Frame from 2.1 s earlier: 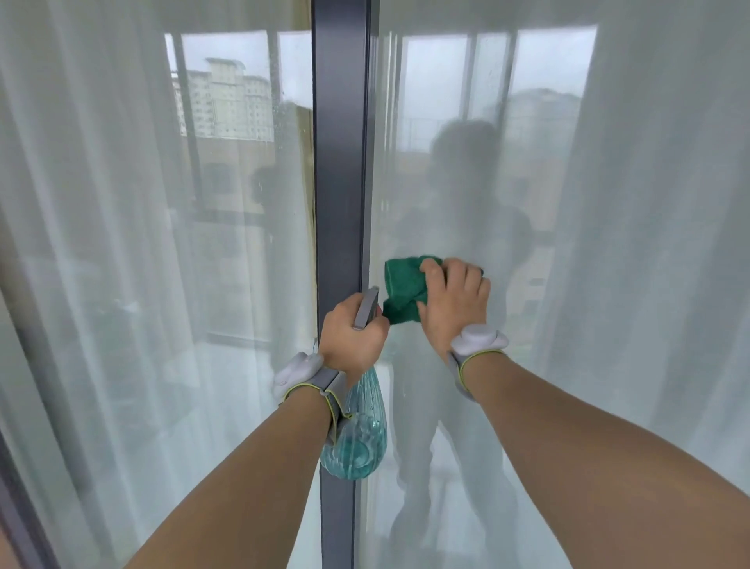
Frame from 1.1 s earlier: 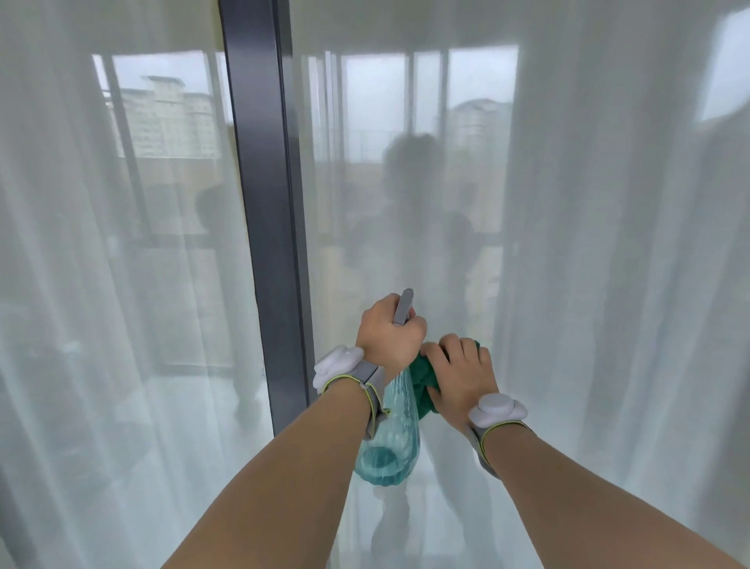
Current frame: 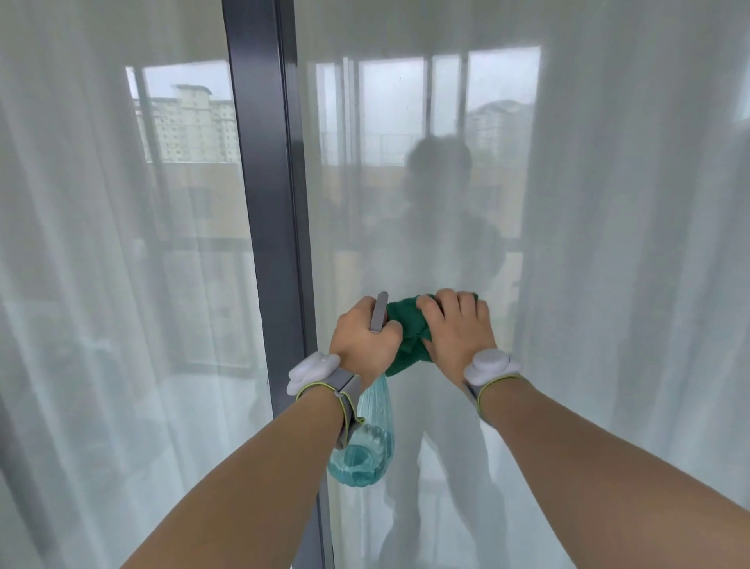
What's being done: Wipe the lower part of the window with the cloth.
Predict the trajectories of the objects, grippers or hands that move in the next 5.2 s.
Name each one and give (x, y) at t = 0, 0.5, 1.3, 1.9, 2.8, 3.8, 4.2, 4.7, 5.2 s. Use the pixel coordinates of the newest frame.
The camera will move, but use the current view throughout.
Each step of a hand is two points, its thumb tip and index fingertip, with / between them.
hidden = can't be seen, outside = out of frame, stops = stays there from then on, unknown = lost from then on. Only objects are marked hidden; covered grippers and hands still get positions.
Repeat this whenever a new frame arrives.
teal spray bottle: (368, 428) (390, 437) (568, 460) (505, 396) (517, 421) outside outside outside (718, 436)
green cloth: (410, 328) (448, 354) (562, 396) (562, 275) (553, 327) (695, 375) (708, 382) (709, 387) (672, 308)
left hand: (393, 321)/(384, 328) (397, 332)/(393, 336) (583, 332)/(571, 338) (520, 287)/(503, 294) (527, 312)/(513, 319) (739, 343)/(740, 348) (746, 346)/(743, 350) outside/(736, 333) (703, 311)/(683, 320)
right hand: (428, 337)/(427, 302) (466, 360)/(463, 327) (578, 398)/(567, 365) (581, 283)/(595, 243) (570, 342)/(582, 307) (705, 382)/(704, 346) (720, 384)/(713, 349) (721, 388)/(708, 353) (695, 317)/(701, 281)

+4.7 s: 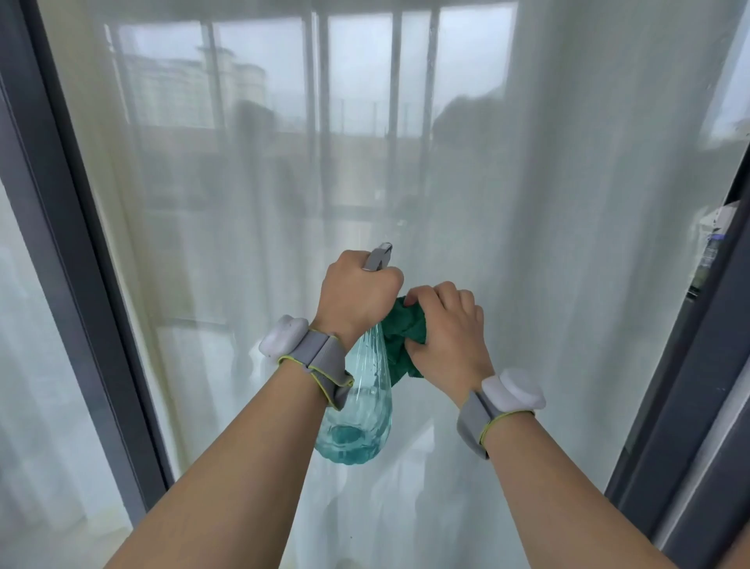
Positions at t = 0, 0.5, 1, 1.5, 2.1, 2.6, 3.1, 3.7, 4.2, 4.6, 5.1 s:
teal spray bottle: (359, 393) (322, 367) (316, 362) (333, 366) (362, 392) (385, 371) (466, 397) (448, 357) (458, 347) (455, 337) (450, 358)
green cloth: (403, 336) (378, 257) (357, 295) (385, 285) (411, 302) (445, 315) (502, 334) (476, 259) (519, 216) (513, 231) (513, 233)
left hand: (387, 280)/(367, 275) (336, 251)/(329, 261) (327, 244)/(310, 251) (348, 249)/(343, 256) (381, 272)/(371, 280) (426, 250)/(415, 264) (506, 271)/(491, 268) (468, 227)/(466, 232) (484, 220)/(482, 225) (498, 221)/(488, 228) (485, 235)/(476, 243)
right hand: (416, 338)/(409, 303) (404, 268)/(403, 232) (378, 303)/(371, 268) (412, 296)/(410, 260) (434, 313)/(430, 275) (465, 326)/(465, 287) (524, 340)/(517, 304) (505, 266)/(509, 235) (546, 232)/(562, 188) (526, 252)/(545, 200) (540, 246)/(534, 189)

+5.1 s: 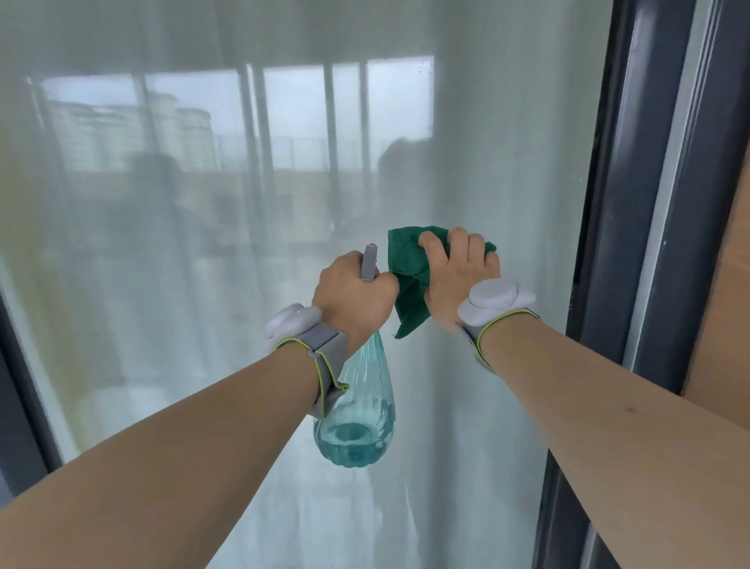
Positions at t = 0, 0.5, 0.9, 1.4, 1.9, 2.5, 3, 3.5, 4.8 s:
teal spray bottle: (359, 397) (346, 395) (350, 401) (360, 389) (455, 401) (472, 403) (459, 387) (394, 432) (394, 374)
green cloth: (415, 270) (414, 276) (410, 299) (399, 323) (498, 330) (494, 333) (494, 298) (430, 316) (540, 266)
left hand: (382, 277)/(372, 286) (378, 281)/(371, 288) (375, 284)/(367, 294) (381, 274)/(376, 281) (483, 279)/(478, 287) (494, 284)/(483, 291) (478, 266)/(467, 272) (402, 311)/(393, 316) (423, 265)/(412, 272)
right hand: (439, 280)/(427, 230) (436, 280)/(425, 234) (433, 331)/(425, 274) (424, 342)/(406, 296) (520, 346)/(511, 301) (511, 346)/(507, 302) (509, 317)/(521, 270) (439, 338)/(454, 296) (558, 272)/(582, 242)

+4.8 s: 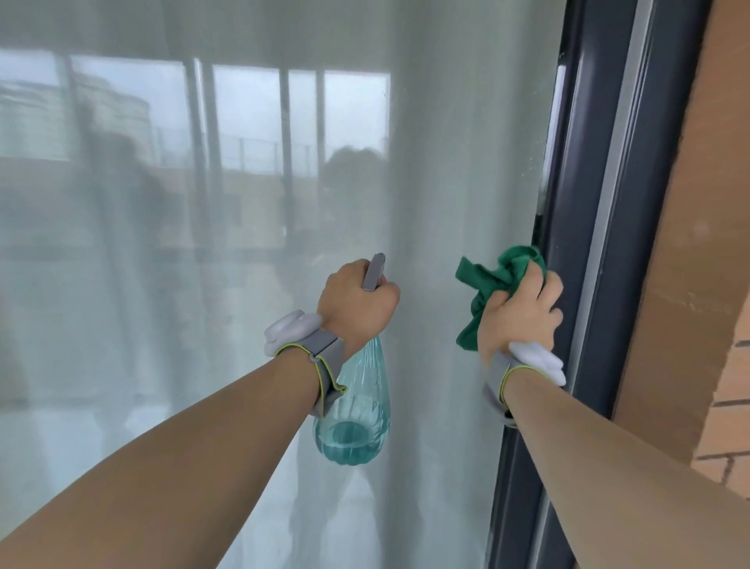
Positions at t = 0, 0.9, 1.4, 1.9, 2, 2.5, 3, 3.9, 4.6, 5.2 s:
teal spray bottle: (356, 399) outside outside outside outside outside outside outside outside outside
green cloth: (495, 286) (116, 421) outside outside outside outside outside outside outside outside
left hand: (386, 285)/(376, 293) (57, 445)/(44, 453) outside outside outside outside outside outside outside outside
right hand: (511, 293)/(531, 265) (126, 405)/(157, 378) outside outside outside outside outside outside outside outside

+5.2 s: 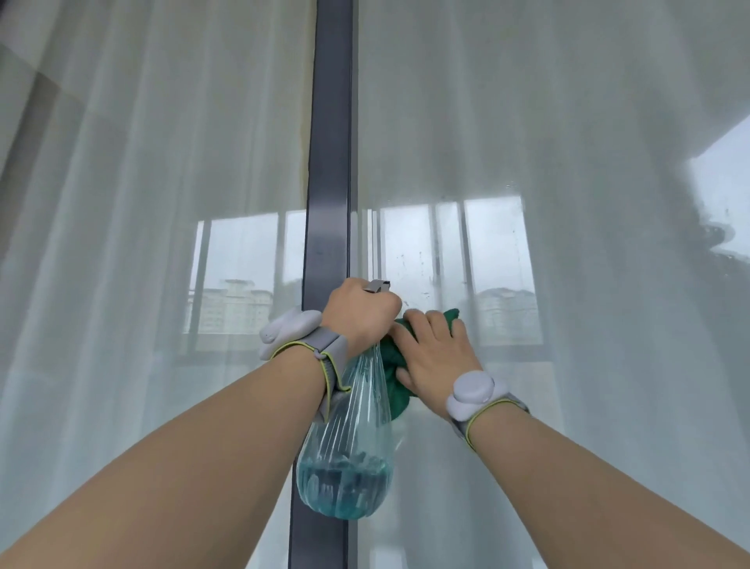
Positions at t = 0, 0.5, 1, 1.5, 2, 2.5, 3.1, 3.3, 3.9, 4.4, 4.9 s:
teal spray bottle: (349, 428) (334, 399) (349, 399) (344, 397) (349, 397) (409, 428) (558, 398) (562, 399) (518, 329) (636, 375) (625, 378)
green cloth: (401, 358) (402, 236) (471, 200) (389, 266) (454, 265) (464, 334) (589, 352) (583, 341) (579, 177) (631, 272) (613, 281)
left hand: (386, 308)/(383, 311) (373, 274)/(372, 284) (369, 273)/(373, 284) (374, 279)/(377, 290) (371, 275)/(379, 288) (422, 303)/(424, 301) (586, 266)/(581, 273) (578, 278)/(571, 283) (538, 229)/(531, 232) (639, 240)/(627, 248) (637, 248)/(612, 247)
right hand: (405, 377)/(398, 334) (411, 247)/(422, 218) (489, 199)/(500, 183) (384, 303)/(376, 272) (454, 279)/(452, 245) (475, 357)/(468, 320) (596, 370)/(589, 326) (577, 366)/(570, 326) (589, 177)/(609, 159) (649, 289)/(662, 256) (628, 293)/(636, 264)

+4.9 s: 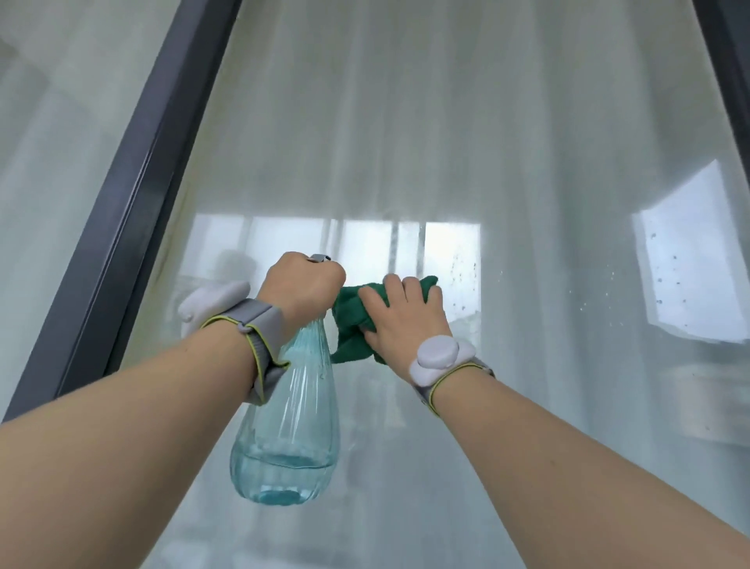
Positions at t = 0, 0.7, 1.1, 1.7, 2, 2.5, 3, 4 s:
teal spray bottle: (291, 408) (294, 395) (284, 393) (407, 415) (415, 410) (377, 375) (401, 363) (548, 428)
green cloth: (361, 314) (368, 224) (372, 260) (462, 414) (465, 373) (447, 282) (484, 238) (594, 396)
left hand: (328, 285)/(335, 282) (337, 267)/(332, 271) (335, 271)/(324, 271) (468, 288)/(466, 299) (468, 279)/(462, 288) (419, 250)/(413, 258) (436, 240)/(429, 245) (603, 299)/(612, 305)
right hand: (375, 328)/(383, 301) (372, 224)/(381, 200) (376, 266)/(383, 238) (460, 433)/(458, 388) (451, 405)/(457, 360) (456, 297)/(472, 272) (495, 245)/(511, 223) (574, 403)/(579, 366)

